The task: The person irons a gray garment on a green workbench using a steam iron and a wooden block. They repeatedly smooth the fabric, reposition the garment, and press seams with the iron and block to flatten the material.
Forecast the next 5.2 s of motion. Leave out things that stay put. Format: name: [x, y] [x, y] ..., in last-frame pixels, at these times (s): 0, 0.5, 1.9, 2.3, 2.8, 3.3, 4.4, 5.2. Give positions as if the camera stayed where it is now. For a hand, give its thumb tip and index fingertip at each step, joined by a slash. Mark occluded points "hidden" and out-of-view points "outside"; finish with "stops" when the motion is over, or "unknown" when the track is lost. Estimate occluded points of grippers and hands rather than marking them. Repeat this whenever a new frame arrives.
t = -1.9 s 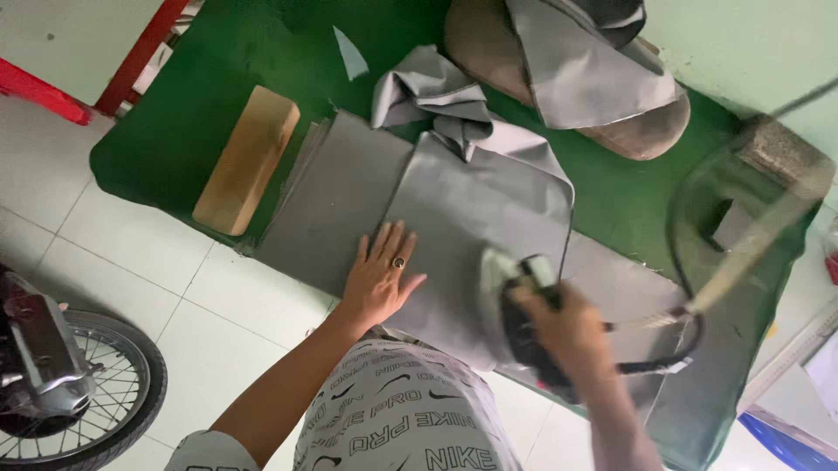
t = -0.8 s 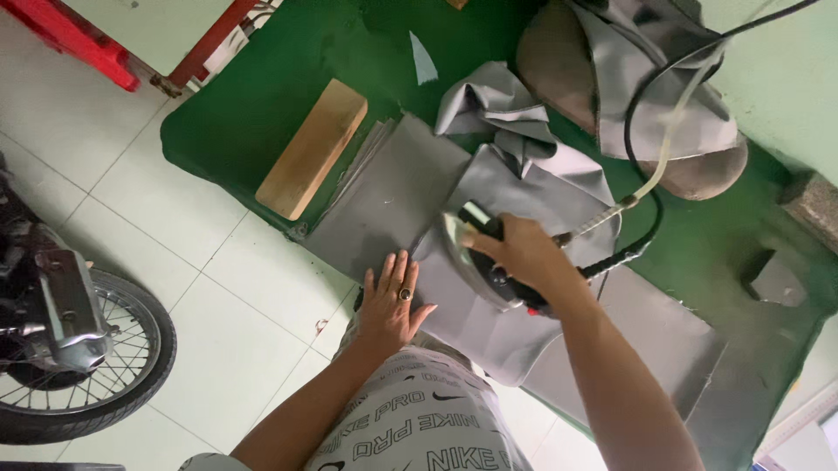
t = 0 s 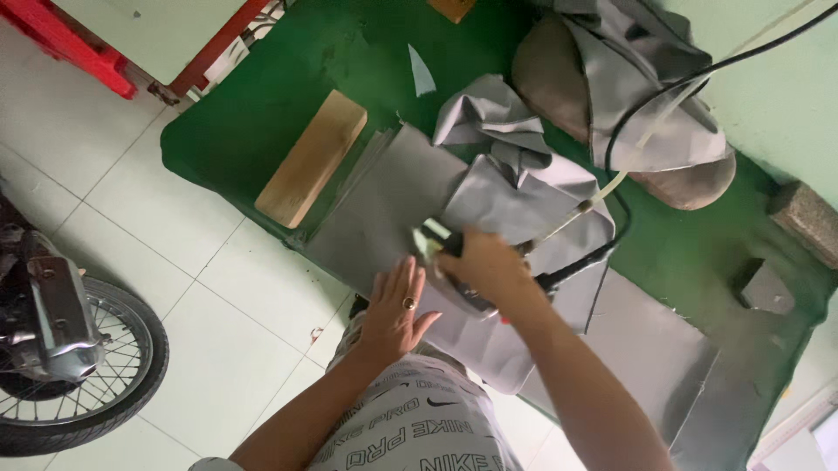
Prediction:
black and silver steam iron: [463, 272] [498, 201] [513, 297] [539, 276] [568, 291] [563, 312] [598, 313] [536, 233]
left hand: [440, 314]/[422, 269] [434, 314]/[419, 273] [475, 248]/[485, 208] [477, 255]/[476, 213] [475, 248]/[464, 204] [476, 302]/[469, 254] [482, 250]/[475, 205] [474, 242]/[458, 192]
right hand: [432, 264]/[466, 253] [474, 204]/[492, 189] [503, 254]/[525, 276] [542, 223]/[563, 247] [571, 236]/[588, 269] [562, 254]/[571, 289] [614, 263]/[624, 298] [512, 224]/[521, 215]

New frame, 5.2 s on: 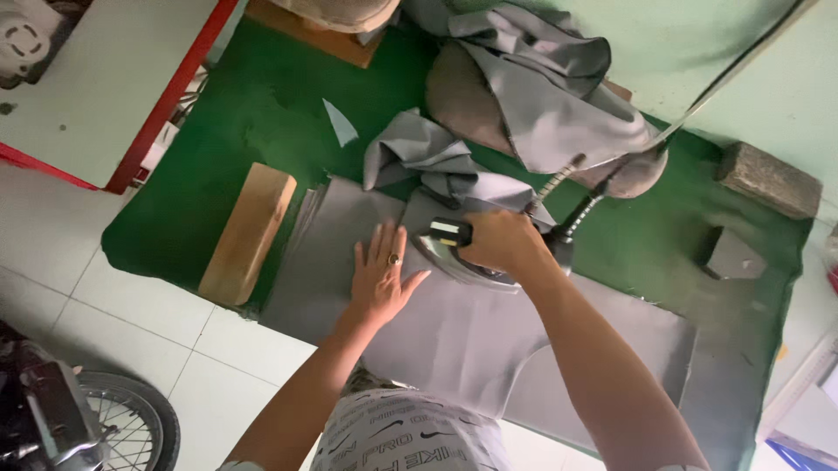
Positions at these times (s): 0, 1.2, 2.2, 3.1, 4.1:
black and silver steam iron: [482, 254] [458, 269] [428, 316] [525, 292] [612, 371]
wooden block: [247, 234] [247, 234] [247, 234] [248, 219] [529, 255]
left hand: [427, 273]/[401, 229] [403, 314]/[373, 273] [391, 390]/[380, 349] [270, 234]/[246, 198] [521, 278]/[528, 260]
right hand: [456, 252]/[466, 238] [445, 260]/[458, 253] [400, 325]/[409, 324] [515, 271]/[536, 269] [606, 365]/[615, 355]

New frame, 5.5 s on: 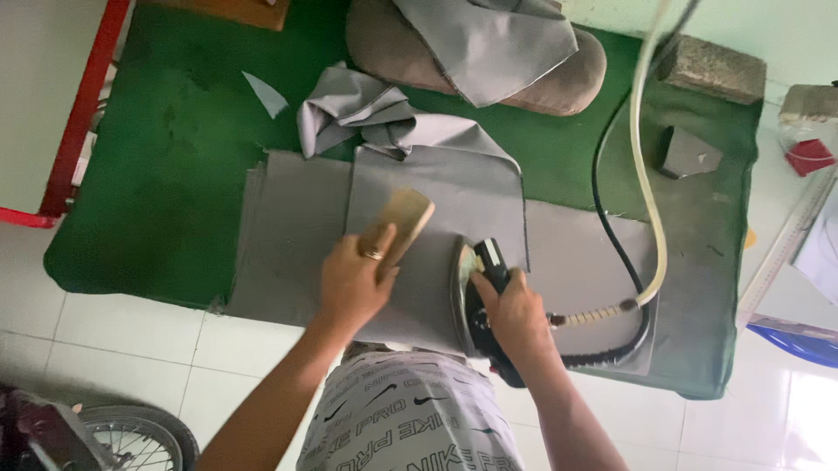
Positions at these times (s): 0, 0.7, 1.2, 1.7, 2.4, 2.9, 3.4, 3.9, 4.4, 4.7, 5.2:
black and silver steam iron: [487, 311] [505, 273] [546, 248] [592, 272] [607, 268] [517, 292] [557, 262] [610, 284] [529, 277] [473, 261] [484, 265]
wooden block: [385, 249] [379, 228] [444, 258] [505, 281] [504, 326] [464, 375] [483, 353] [525, 279] [387, 281] [349, 268] [335, 260]
left hand: [394, 265]/[390, 227] [391, 250]/[379, 208] [448, 272]/[432, 236] [502, 303]/[509, 267] [500, 341]/[507, 304] [470, 389]/[479, 363] [480, 364]/[487, 337] [519, 292]/[534, 260] [405, 294]/[395, 278] [372, 284]/[359, 249] [360, 275]/[347, 238]
right hand: [473, 275]/[502, 285] [494, 238]/[524, 245] [528, 215]/[556, 211] [580, 234]/[603, 241] [606, 225]/[623, 237] [489, 290]/[512, 278] [537, 235]/[561, 238] [596, 245]/[619, 252] [509, 251]/[537, 254] [446, 239]/[484, 237] [473, 213]/[497, 228]

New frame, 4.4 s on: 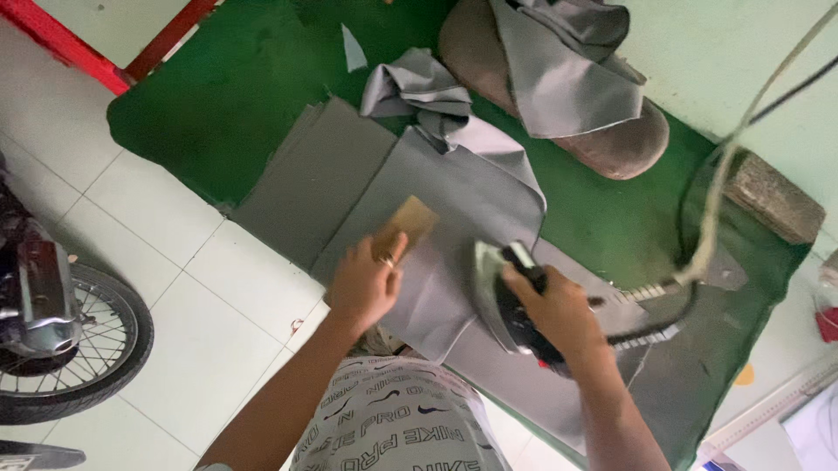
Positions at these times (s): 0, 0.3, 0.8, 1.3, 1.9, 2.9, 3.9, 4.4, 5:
black and silver steam iron: [516, 304] [471, 267] [480, 277] [466, 209] [383, 217] [542, 285] [625, 357] [634, 355] [656, 340]
wooden block: [386, 249] [361, 226] [355, 215] [312, 209] [284, 197] [406, 267] [461, 194] [282, 171] [292, 113]
left hand: [398, 272]/[395, 255] [373, 252]/[375, 215] [365, 238]/[369, 200] [327, 233]/[324, 193] [303, 218]/[293, 180] [396, 286]/[430, 283] [458, 215]/[493, 205] [292, 195]/[297, 160] [321, 176]/[321, 160]
right hand: [507, 269]/[532, 288] [454, 234]/[491, 252] [489, 223]/[506, 250] [438, 188]/[477, 196] [332, 235]/[351, 210] [526, 267]/[557, 280] [627, 326]/[644, 368] [634, 312]/[664, 326] [468, 407]/[463, 410]

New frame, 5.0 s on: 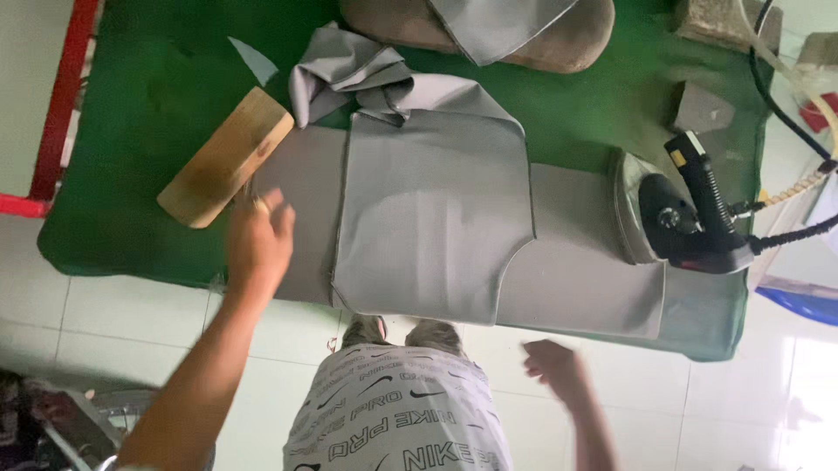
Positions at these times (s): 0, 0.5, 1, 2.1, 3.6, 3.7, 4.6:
black and silver steam iron: [678, 212] [678, 212] [678, 212] [675, 216] [734, 66] stops
gray trouser piece: [435, 194] [430, 222] [453, 216] [370, 232] [406, 308] [382, 328] [431, 259]
left hand: [288, 209]/[279, 193] [342, 278]/[329, 266] [369, 278]/[378, 285] [261, 313]/[282, 291] [267, 371]/[294, 341] [147, 377]/[183, 340] [262, 159]/[257, 147]
right hand: [528, 349]/[524, 353] [471, 366]/[465, 355] [554, 346]/[542, 344] [672, 181]/[690, 194] unknown

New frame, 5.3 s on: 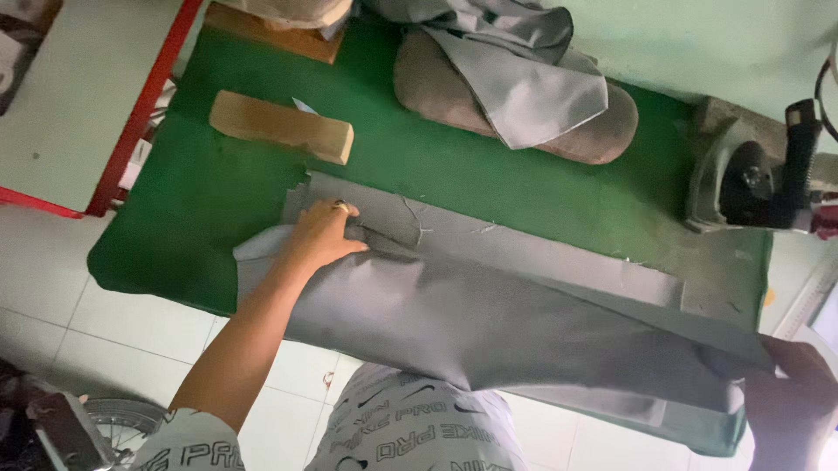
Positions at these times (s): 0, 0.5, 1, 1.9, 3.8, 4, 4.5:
black and silver steam iron: [749, 177] [749, 177] [749, 177] [749, 177] [749, 177] [758, 194] [610, 370]
gray trouser piece: [478, 321] [420, 342] [407, 215] [392, 279] [420, 297] [444, 309] [388, 295]
left hand: [367, 248]/[357, 218] [170, 281]/[163, 276] [70, 237]/[67, 224] [144, 311]/[148, 298] [634, 417]/[642, 370] [640, 396]/[629, 382] [513, 356]/[488, 332]
right hand: [727, 361]/[744, 342] [724, 393]/[719, 379] [469, 405]/[458, 389] [613, 409]/[604, 385] [766, 233]/[768, 226] [748, 144]/[780, 158] [602, 339]/[609, 336]

